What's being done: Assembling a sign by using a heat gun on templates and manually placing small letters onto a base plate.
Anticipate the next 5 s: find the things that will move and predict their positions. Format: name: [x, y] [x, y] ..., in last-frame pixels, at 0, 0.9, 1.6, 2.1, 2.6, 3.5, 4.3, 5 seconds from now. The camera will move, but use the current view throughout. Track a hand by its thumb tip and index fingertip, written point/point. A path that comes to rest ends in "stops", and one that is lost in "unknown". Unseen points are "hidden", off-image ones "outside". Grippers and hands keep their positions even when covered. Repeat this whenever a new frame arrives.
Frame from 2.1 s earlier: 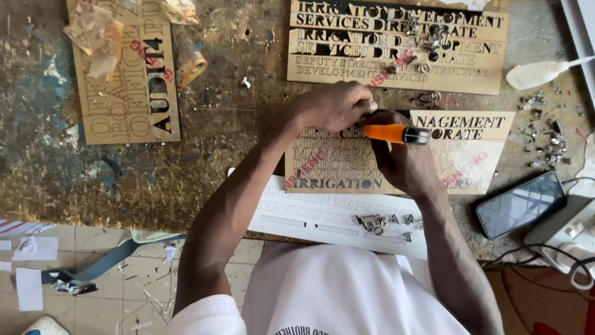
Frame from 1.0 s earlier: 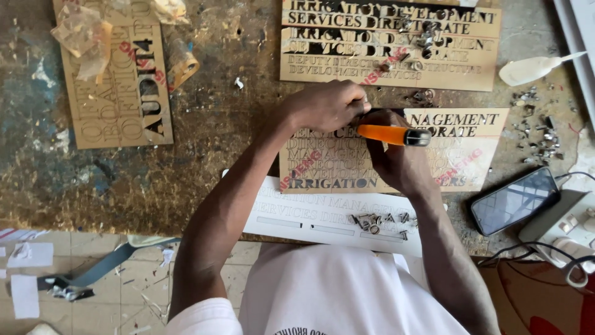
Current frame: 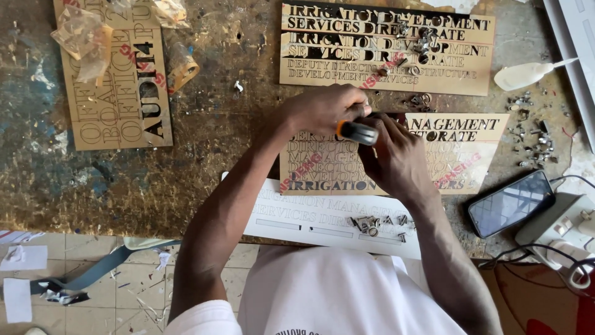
orange utility knife: [357, 132] [335, 152] [349, 132] [362, 136] [363, 132] [364, 136] [367, 120] [391, 141]
right hand: [365, 136]/[360, 132] [362, 137]/[351, 142] [368, 134]/[363, 134] [366, 133]/[363, 131] [370, 136]/[365, 133] [372, 133]/[361, 136] [365, 140]/[367, 137] [348, 141]/[360, 138]

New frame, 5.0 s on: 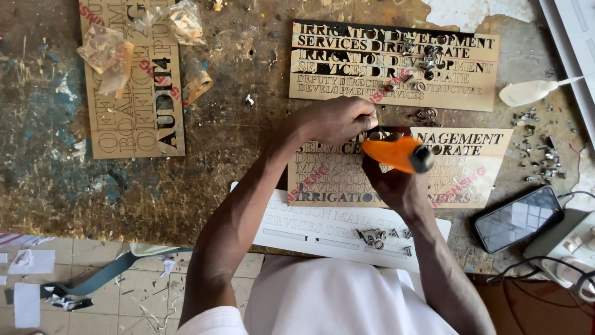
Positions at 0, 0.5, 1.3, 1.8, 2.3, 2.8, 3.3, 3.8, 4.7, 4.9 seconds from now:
orange utility knife: [396, 154] [446, 146] [457, 124] [450, 133] [432, 160] [421, 127] [403, 114] [400, 118] [398, 124] [398, 128]
left hand: [372, 124]/[368, 134] [365, 129]/[367, 134] [349, 147]/[368, 114] [350, 142]/[376, 123] [362, 132]/[373, 131] [366, 133]/[373, 135] [363, 130]/[381, 126] [362, 128]/[372, 142] [358, 127]/[378, 123] [362, 127]/[373, 127]
right hand: [354, 153]/[366, 150] [382, 151]/[389, 141] [400, 155]/[425, 121] [398, 161]/[416, 130] [393, 156]/[407, 145] [382, 141]/[398, 114] [371, 137]/[382, 107] [367, 141]/[374, 116] [365, 144]/[371, 123] [364, 148]/[367, 134]

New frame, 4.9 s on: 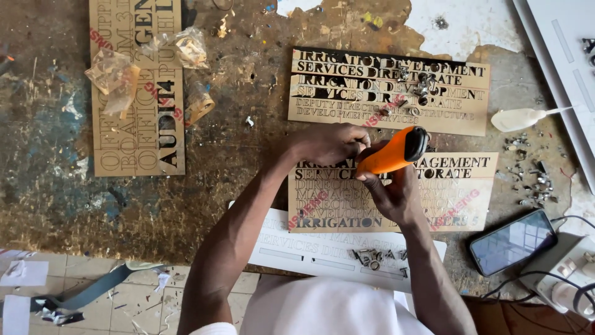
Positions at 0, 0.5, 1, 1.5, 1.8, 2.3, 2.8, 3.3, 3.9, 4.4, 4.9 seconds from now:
orange utility knife: [392, 154] [407, 148] [402, 150] [430, 155] [438, 160] [445, 162] [445, 168] [446, 171] [443, 169] [409, 184] [389, 196]
brown Irrigation Management letter sheet: [390, 193] [390, 194] [389, 192] [396, 190] [394, 192] [398, 191] [402, 193] [406, 194] [401, 190] stops
left hand: [358, 150]/[370, 149] [361, 155]/[368, 151] [360, 153]/[369, 147] [364, 155]/[363, 160] [331, 173]/[349, 149] [335, 167]/[357, 141] [335, 167]/[356, 142] [336, 173]/[358, 143] [336, 159]/[358, 141] [344, 155]/[354, 153] [347, 153]/[352, 156]
right hand: [360, 171]/[362, 158] [381, 165]/[385, 142] [376, 164]/[382, 145] [402, 166]/[403, 140] [419, 169]/[411, 148] [430, 170]/[422, 152] [426, 180]/[431, 144] [424, 182]/[431, 146] [410, 181]/[423, 147] [365, 185]/[379, 164] [355, 190]/[373, 173]

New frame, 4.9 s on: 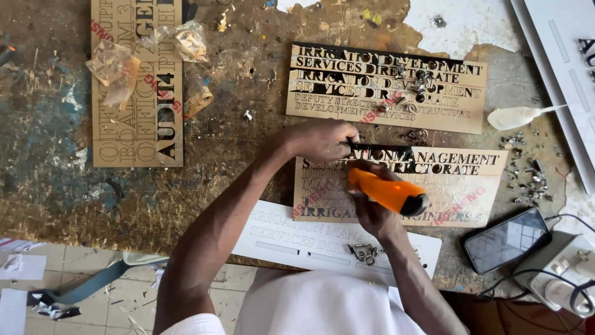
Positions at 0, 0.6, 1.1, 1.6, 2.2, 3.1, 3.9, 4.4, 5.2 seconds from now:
orange utility knife: [386, 190] [378, 192] [382, 177] [394, 175] [406, 171] [403, 173] [389, 186] [403, 168] [407, 175]
left hand: [346, 147]/[350, 151] [347, 149]/[347, 154] [351, 150]/[347, 158] [351, 151]/[347, 161] [327, 162]/[358, 145] [327, 160]/[352, 145] [327, 158]/[354, 143] [326, 162]/[354, 139] [324, 165]/[340, 141]
right hand: [352, 184]/[370, 166] [342, 184]/[363, 169] [352, 178]/[360, 161] [361, 177]/[378, 153] [375, 174]/[395, 146] [363, 176]/[384, 152] [349, 183]/[367, 159] [371, 169]/[395, 142] [369, 175]/[396, 147]

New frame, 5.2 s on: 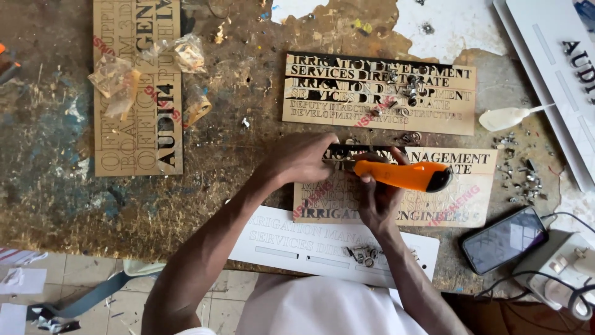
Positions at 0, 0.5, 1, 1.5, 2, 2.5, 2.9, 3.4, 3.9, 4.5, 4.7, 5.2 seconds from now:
orange utility knife: [401, 175] [401, 173] [401, 174] [401, 169] [395, 165] [395, 165] [393, 166] [392, 170] [405, 162] [400, 175] [402, 178] [406, 184]
left hand: [320, 168]/[335, 144] [322, 167]/[334, 143] [323, 167]/[333, 143] [319, 161]/[334, 145] [325, 164]/[333, 151] [328, 160]/[334, 147] [327, 159]/[334, 146] [328, 162]/[336, 143] [324, 168]/[335, 146] [327, 167]/[326, 148] [333, 165]/[331, 146] [342, 166]/[336, 143]
right hand: [364, 176]/[389, 148] [369, 173]/[393, 145] [367, 172]/[389, 145] [366, 172]/[388, 145] [364, 170]/[383, 143] [359, 170]/[379, 146] [356, 171]/[378, 148] [351, 173]/[375, 152] [372, 166]/[391, 142] [354, 175]/[383, 153] [353, 177]/[384, 158] [350, 176]/[383, 164]

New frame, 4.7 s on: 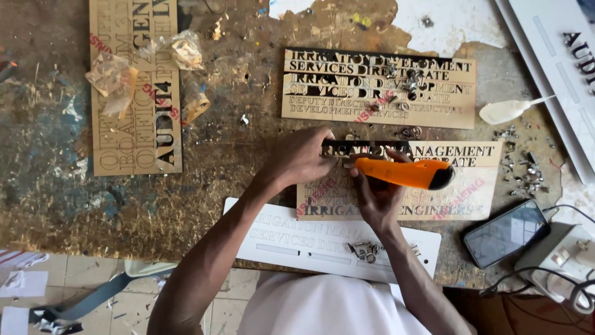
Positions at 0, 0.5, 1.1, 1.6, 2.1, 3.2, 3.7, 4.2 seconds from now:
orange utility knife: [402, 172] [406, 178] [398, 189] [382, 208] [384, 210] [383, 208] [378, 208] [378, 210]
left hand: [333, 161]/[330, 142] [342, 161]/[335, 139] [344, 159]/[336, 140] [335, 157]/[334, 142] stops
right hand: [353, 173]/[384, 152] [350, 171]/[383, 158] [348, 173]/[377, 168] [343, 179]/[358, 174] stops

